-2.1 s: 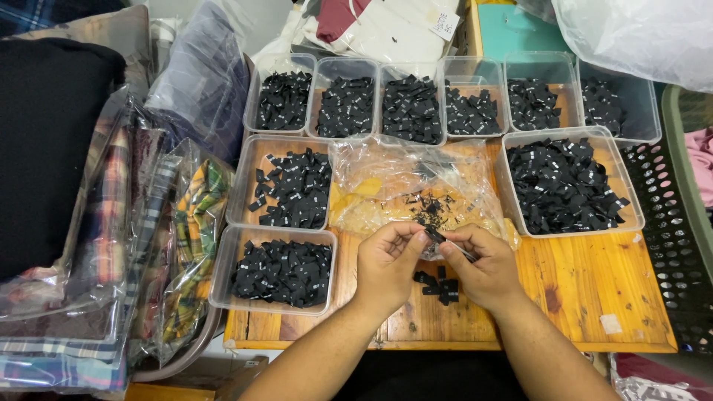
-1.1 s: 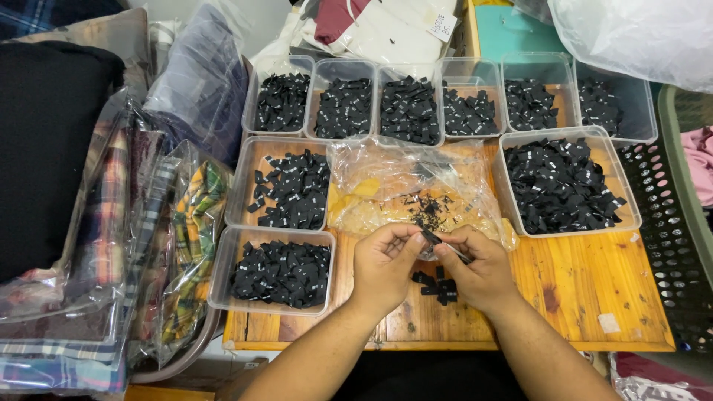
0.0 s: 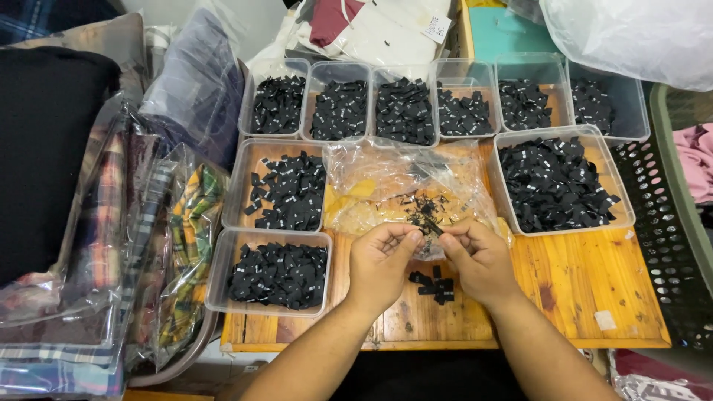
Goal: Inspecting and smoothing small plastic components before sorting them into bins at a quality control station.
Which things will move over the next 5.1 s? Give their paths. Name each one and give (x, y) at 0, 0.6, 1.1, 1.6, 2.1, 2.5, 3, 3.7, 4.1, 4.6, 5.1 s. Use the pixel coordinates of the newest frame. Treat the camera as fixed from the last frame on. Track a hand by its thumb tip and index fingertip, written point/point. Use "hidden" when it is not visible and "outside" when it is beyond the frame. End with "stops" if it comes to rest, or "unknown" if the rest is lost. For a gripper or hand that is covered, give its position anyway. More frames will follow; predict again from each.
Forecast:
right hand: (446, 236)/(440, 229) (437, 245)/(434, 234) (435, 245)/(432, 237) (440, 239)/(435, 230) (434, 242)/(432, 234) (435, 242)/(431, 235) (442, 239)/(437, 230) (437, 244)/(433, 237) (435, 242)/(432, 238) (435, 243)/(432, 236) (450, 235)/(442, 225)

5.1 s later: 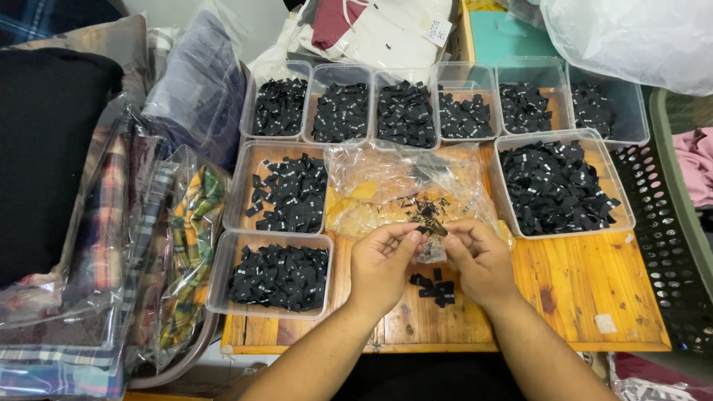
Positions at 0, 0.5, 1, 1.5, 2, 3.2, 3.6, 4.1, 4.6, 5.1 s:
black thread snips: (450, 235) (453, 235) (478, 181) (461, 126) (321, 170) (471, 267) (484, 275) (481, 278) (483, 229) (475, 223)
small black tag: (422, 229) (425, 233) (441, 184) (371, 186) (308, 188) hidden hidden hidden hidden hidden
small black tag: hidden hidden hidden hidden hidden (419, 287) (419, 287) (423, 286) (443, 243) (435, 226)
left hand: (415, 234)/(419, 228) (420, 242)/(415, 212) (407, 231)/(410, 227) (401, 235)/(414, 232) (436, 288)/(433, 292) (412, 294)/(419, 281) (414, 288)/(416, 277) (416, 287)/(420, 285) (437, 254)/(439, 248) (435, 232)/(435, 220)
right hand: (450, 236)/(442, 227) (438, 236)/(435, 226) (454, 183)/(450, 182) (443, 121)/(444, 135) (312, 179)/(318, 182) (451, 277)/(447, 272) (456, 274)/(453, 267) (454, 275)/(448, 267) (449, 235)/(449, 229) (442, 223)/(441, 221)

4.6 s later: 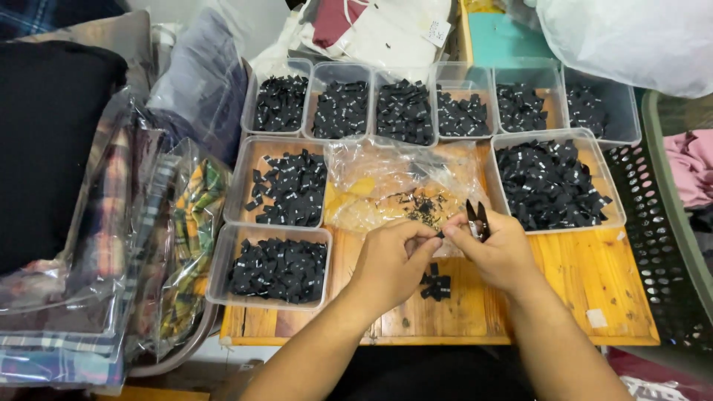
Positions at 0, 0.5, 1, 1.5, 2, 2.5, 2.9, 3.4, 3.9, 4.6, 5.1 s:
black thread snips: (478, 222) (471, 216) (443, 225) (437, 225) (430, 225) stops
small black tag: (439, 235) (432, 218) (416, 213) (414, 213) (417, 216) stops
left hand: (434, 245)/(436, 239) (432, 224)/(432, 212) (411, 216)/(413, 210) (409, 213)/(411, 207) (415, 218)/(417, 214) (414, 221)/(418, 217) stops
right hand: (445, 227)/(446, 221) (439, 216)/(438, 214) (446, 227)/(429, 223) (452, 230)/(429, 231) (438, 234)/(428, 238) (434, 233)/(426, 238) (437, 237)/(431, 242) stops

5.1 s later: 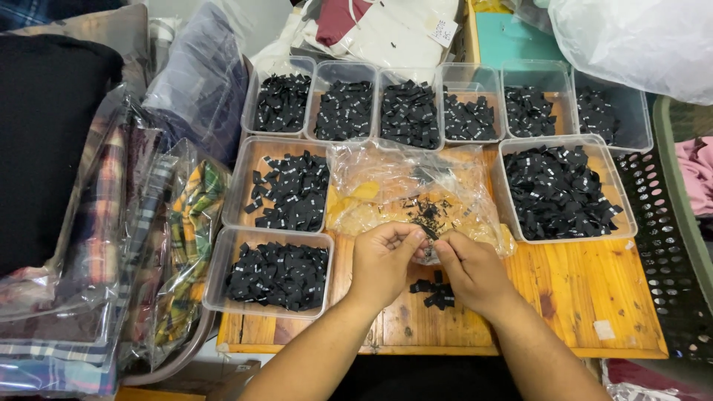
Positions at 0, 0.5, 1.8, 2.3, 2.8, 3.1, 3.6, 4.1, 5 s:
black thread snips: (433, 236) (456, 222) (463, 240) (468, 233) (462, 237) (444, 236) (437, 239) stops
small black tag: (426, 231) (427, 225) (432, 235) (439, 236) (432, 229) stops
left hand: (421, 231)/(425, 231) (421, 231)/(426, 224) (431, 242)/(419, 200) (436, 244)/(433, 213) (429, 235)/(431, 226) (424, 232)/(428, 226) (425, 234)/(428, 231) stops
right hand: (439, 242)/(438, 255) (469, 227)/(451, 248) (440, 245)/(441, 238) (446, 237)/(445, 235) (454, 238)/(443, 239) (451, 241)/(442, 257) (445, 247)/(441, 259) stops

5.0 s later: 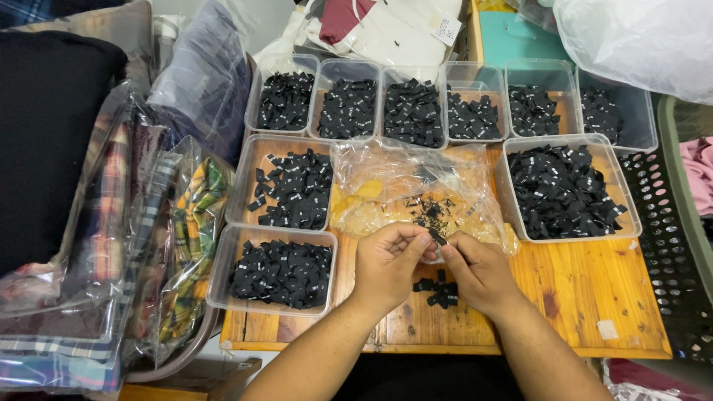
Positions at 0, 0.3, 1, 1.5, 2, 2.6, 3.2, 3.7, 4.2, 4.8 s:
black thread snips: (439, 238) (439, 238) (439, 238) (459, 225) (474, 228) (483, 234) (480, 236) (488, 247) stops
left hand: (428, 237)/(430, 235) (427, 237)/(430, 237) (428, 237)/(431, 237) (404, 224)/(427, 221) (404, 229)/(425, 216) (409, 231)/(432, 222) (420, 137)/(421, 125) (419, 124)/(425, 119) (443, 256)/(454, 250) (419, 296)/(428, 283)
right hand: (445, 246)/(444, 263) (445, 246)/(445, 262) (443, 243)/(443, 260) (473, 232)/(459, 254) (486, 233)/(465, 247) (496, 242)/(468, 245) (484, 248)/(465, 248) (481, 252)/(468, 251) (497, 264)/(476, 259) (490, 262)/(475, 259)

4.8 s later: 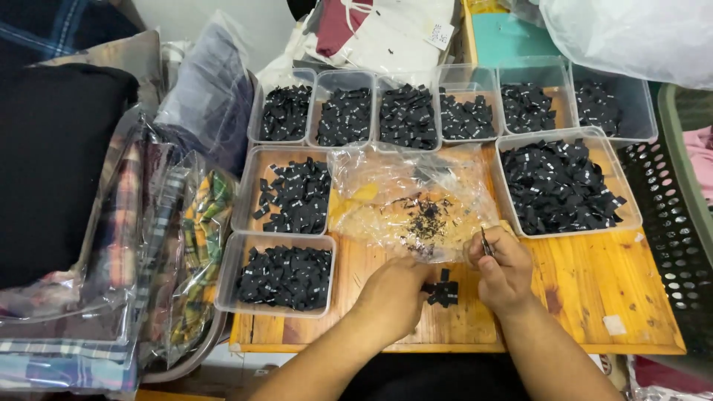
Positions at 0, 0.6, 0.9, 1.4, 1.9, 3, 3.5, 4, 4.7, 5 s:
black thread snips: (487, 245) (487, 244) (470, 239) (450, 230) (441, 236) (437, 237) (436, 237) (435, 236) stops
small black tag: (428, 288) (433, 289) (434, 239) (428, 228) stops
left hand: (422, 295)/(430, 282) (424, 293)/(428, 289) (434, 252)/(436, 242) (424, 231)/(429, 219) (420, 231)/(423, 223) (422, 231)/(426, 227) (421, 230)/(425, 227) (421, 232)/(425, 231) (419, 229)/(423, 227) (418, 228)/(421, 226)
right hand: (486, 257)/(473, 256) (486, 257)/(474, 255) (480, 242)/(458, 246) (458, 239)/(444, 247) (451, 243)/(441, 253) (447, 247)/(440, 257) (444, 244)/(440, 259) (443, 243)/(440, 258) (438, 238)/(438, 255) (437, 238)/(436, 254)

